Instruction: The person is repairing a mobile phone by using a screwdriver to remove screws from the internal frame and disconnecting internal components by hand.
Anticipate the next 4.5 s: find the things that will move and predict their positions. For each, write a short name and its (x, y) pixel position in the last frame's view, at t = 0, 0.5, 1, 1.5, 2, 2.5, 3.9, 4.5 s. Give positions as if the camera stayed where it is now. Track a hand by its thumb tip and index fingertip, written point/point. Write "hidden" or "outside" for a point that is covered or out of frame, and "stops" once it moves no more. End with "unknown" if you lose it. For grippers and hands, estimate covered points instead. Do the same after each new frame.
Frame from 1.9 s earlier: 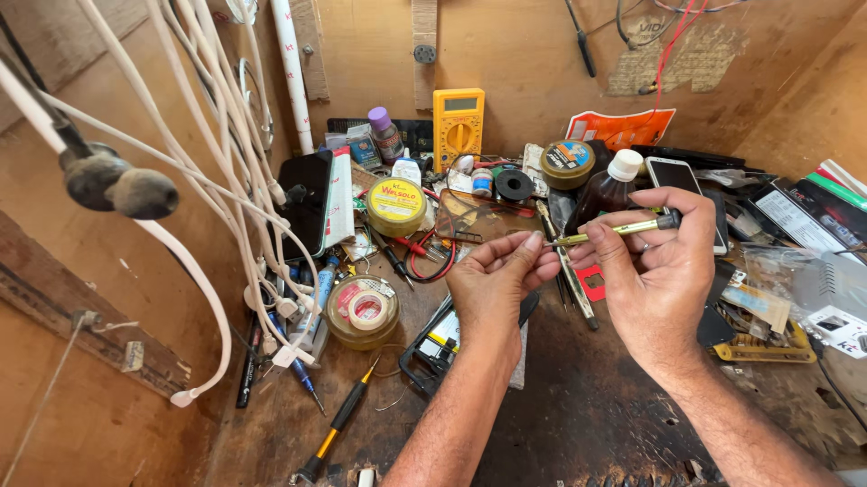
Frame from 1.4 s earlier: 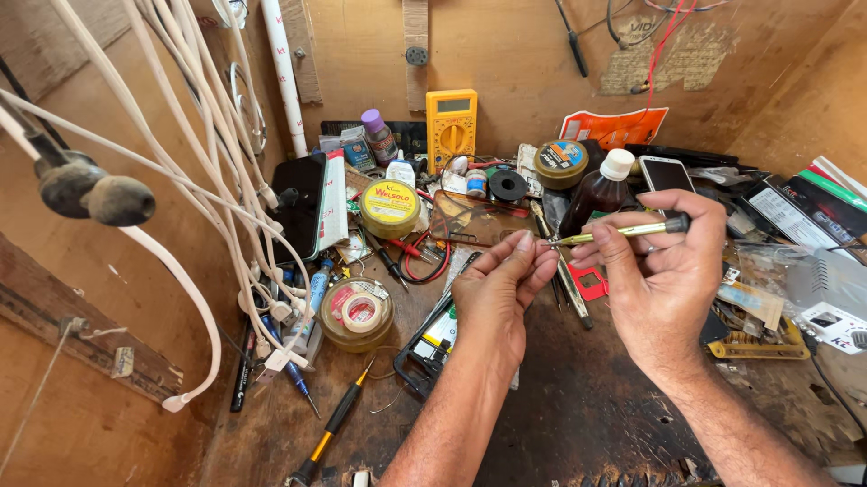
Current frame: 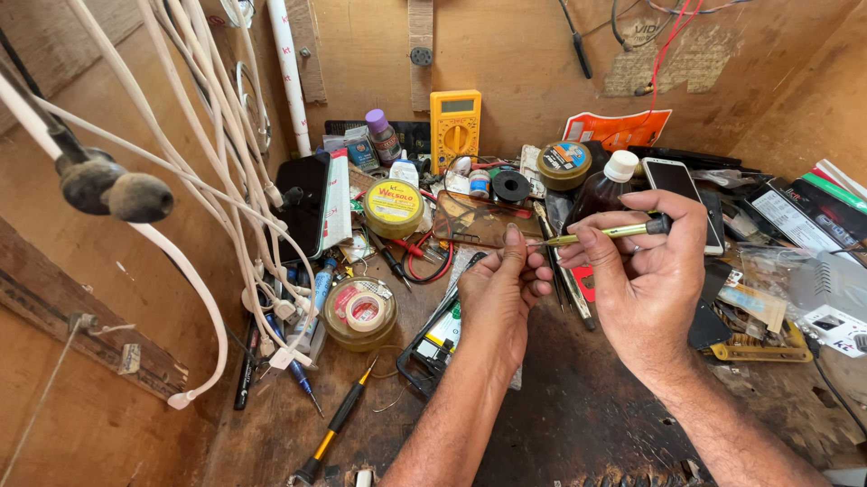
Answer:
right hand: (586, 229)/(633, 200) (584, 232)/(627, 203) (576, 233)/(614, 197) (588, 225)/(633, 196) (594, 224)/(640, 197) (590, 232)/(638, 203) (584, 228)/(624, 191) (589, 227)/(633, 194)

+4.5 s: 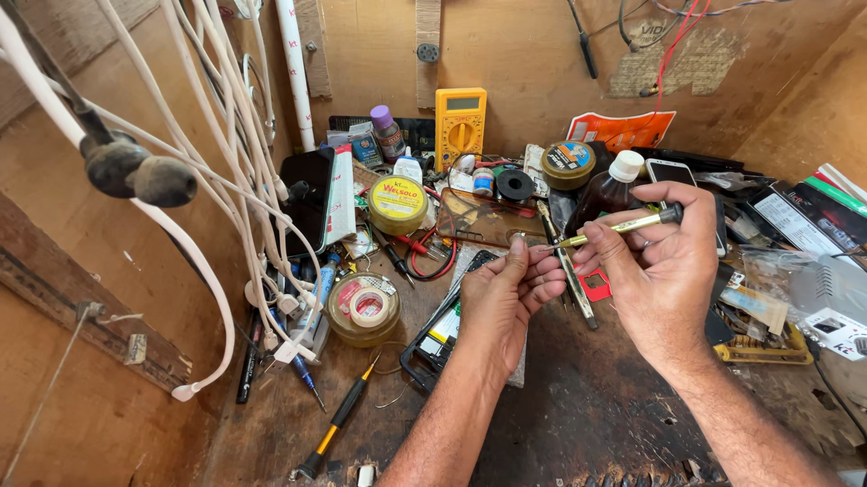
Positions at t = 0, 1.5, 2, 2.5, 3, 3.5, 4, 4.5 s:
gold precision screwdriver with black cap: (615, 227) (548, 225) (536, 227) stops
opened black phone with exposed internals: (451, 330) (496, 295) (496, 297) (495, 298) (495, 298) (495, 298) (492, 295) (499, 309)
left hand: (517, 240)/(546, 254) (521, 319)/(468, 264) (520, 320)/(464, 267) (520, 322)/(464, 267) (522, 320)/(464, 265) (522, 321)/(463, 266) (518, 302)/(464, 265) (471, 266)/(459, 253)
right hand: (596, 227)/(641, 195) (539, 221)/(567, 199) (527, 222)/(553, 203) stops

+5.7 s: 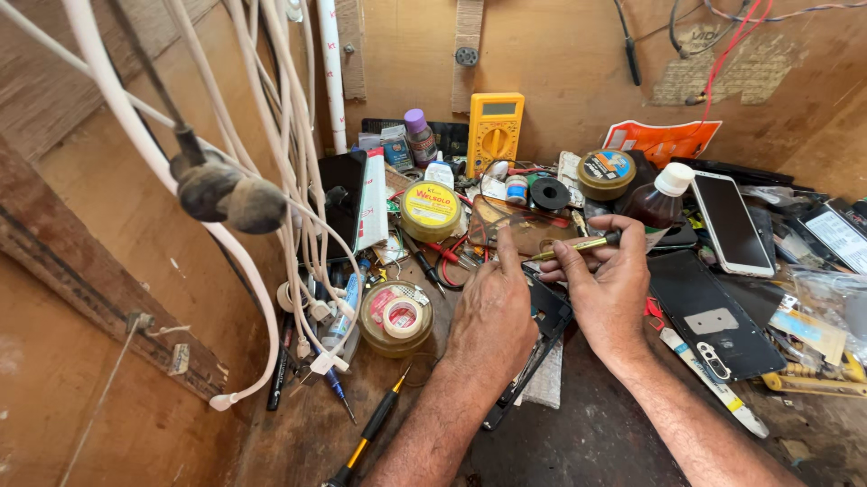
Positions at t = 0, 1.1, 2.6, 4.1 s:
gold precision screwdriver with black cap: (574, 246) (575, 248) (542, 230) (541, 218)
right hand: (562, 245)/(591, 224) (565, 245)/(595, 222) (529, 238)/(551, 211) (525, 233)/(535, 198)

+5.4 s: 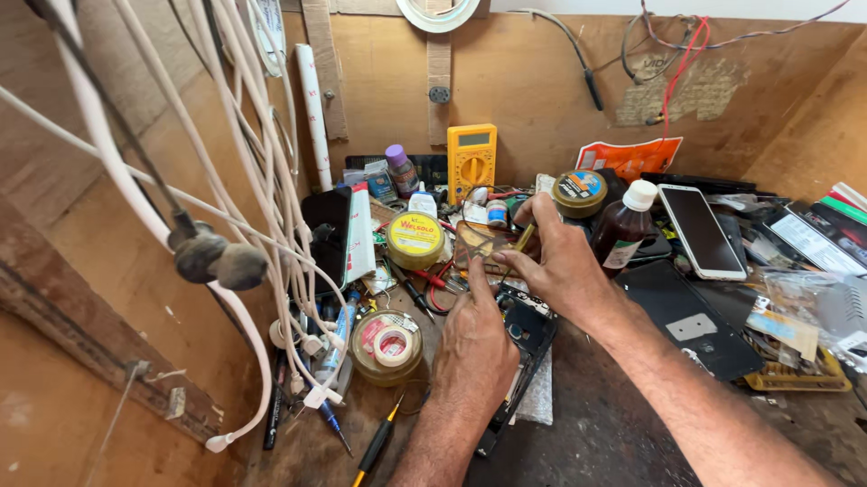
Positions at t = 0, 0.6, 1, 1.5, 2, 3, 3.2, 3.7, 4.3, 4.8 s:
gold precision screwdriver with black cap: (523, 239) (515, 242) (514, 241) (554, 241) (635, 266) (707, 268) (685, 282) (685, 318) (653, 298) (610, 318)
opened black phone with exposed internals: (524, 357) (524, 355) (525, 357) (527, 361) (534, 340) (543, 340) (552, 338) (554, 339) (500, 364) (500, 364)
left hand: (492, 329)/(465, 257) (489, 327)/(465, 256) (494, 328)/(468, 256) (490, 327)/(473, 259) (553, 367)/(481, 280) (560, 357)/(512, 285) (568, 354)/(527, 293) (565, 350)/(534, 301) (567, 328)/(560, 295) (558, 318)/(563, 308)
right hand: (501, 253)/(521, 222) (503, 255)/(515, 226) (499, 254)/(517, 220) (532, 248)/(554, 217) (616, 267)/(648, 224) (695, 264)/(698, 248) (668, 285)/(680, 292) (662, 339)/(679, 334) (627, 314)/(634, 316) (581, 330)/(590, 325)

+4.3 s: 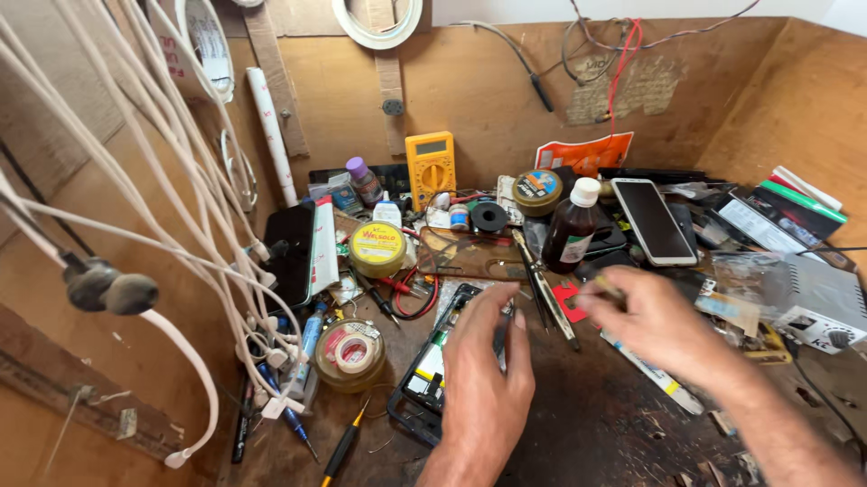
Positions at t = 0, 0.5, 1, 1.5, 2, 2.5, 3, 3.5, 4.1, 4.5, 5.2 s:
gold precision screwdriver with black cap: (606, 287) (561, 308) (558, 315) (557, 325) (558, 322) (564, 319) (555, 322) (553, 319) (549, 298) (530, 283) (504, 276)
opened black phone with exposed internals: (436, 363) (436, 363) (436, 363) (472, 337) (477, 332) (477, 330) (473, 332) (473, 332) (470, 336) (467, 334) (459, 335)
left hand: (515, 320)/(508, 290) (513, 312)/(520, 302) (494, 325)/(481, 303) (499, 373)/(442, 308) (499, 375)/(445, 308) (498, 381)/(445, 310) (494, 389)/(441, 315) (492, 393)/(440, 321) (489, 394)/(441, 323) stops
right hand: (582, 304)/(590, 305) (535, 322)/(544, 316) (544, 331)/(550, 315) (543, 336)/(549, 321) (540, 335)/(552, 314) (549, 331)/(556, 319) (530, 335)/(549, 319) (528, 334)/(548, 320) (536, 303)/(546, 300) (515, 288)/(525, 285) (492, 284)/(500, 272)

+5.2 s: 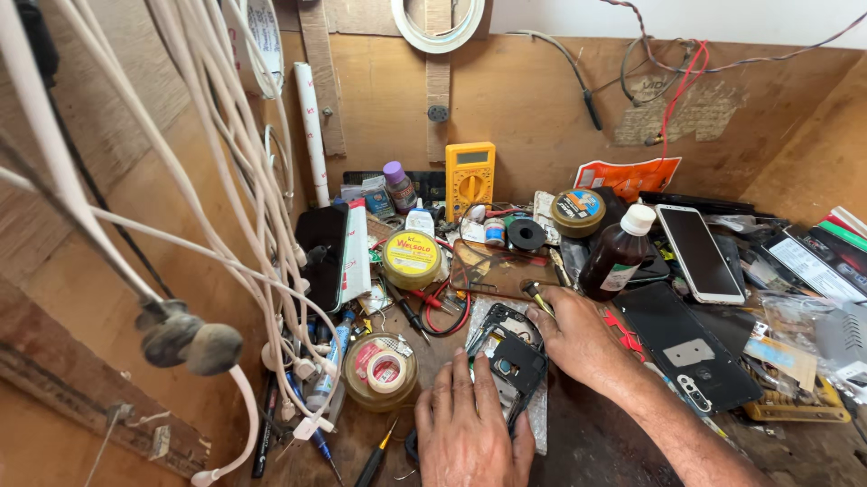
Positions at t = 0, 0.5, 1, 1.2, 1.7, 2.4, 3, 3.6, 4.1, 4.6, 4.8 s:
gold precision screwdriver with black cap: (542, 302) (540, 303) (546, 300) (558, 292) (572, 282) (567, 294) (565, 297) (558, 291) (549, 290) (549, 284) (553, 279)
opened black phone with exposed internals: (504, 369) (504, 370) (504, 369) (504, 369) (507, 369) (506, 372) (506, 372) (506, 373) (516, 361) stops
left hand: (521, 424)/(476, 354) (523, 425)/(475, 356) (523, 425)/(475, 357) (523, 424)/(475, 356) (525, 420)/(476, 353) (524, 418)/(474, 348) (524, 419)/(474, 349) (526, 416)/(472, 342) (537, 390)/(477, 316) stops
right hand: (529, 309)/(537, 297) (527, 312)/(538, 302) (532, 308)/(543, 302) (542, 296)/(547, 305) (567, 285)/(573, 270) (561, 296)/(586, 260) (561, 297)/(583, 262) (552, 297)/(569, 263) (537, 289)/(552, 265) stops

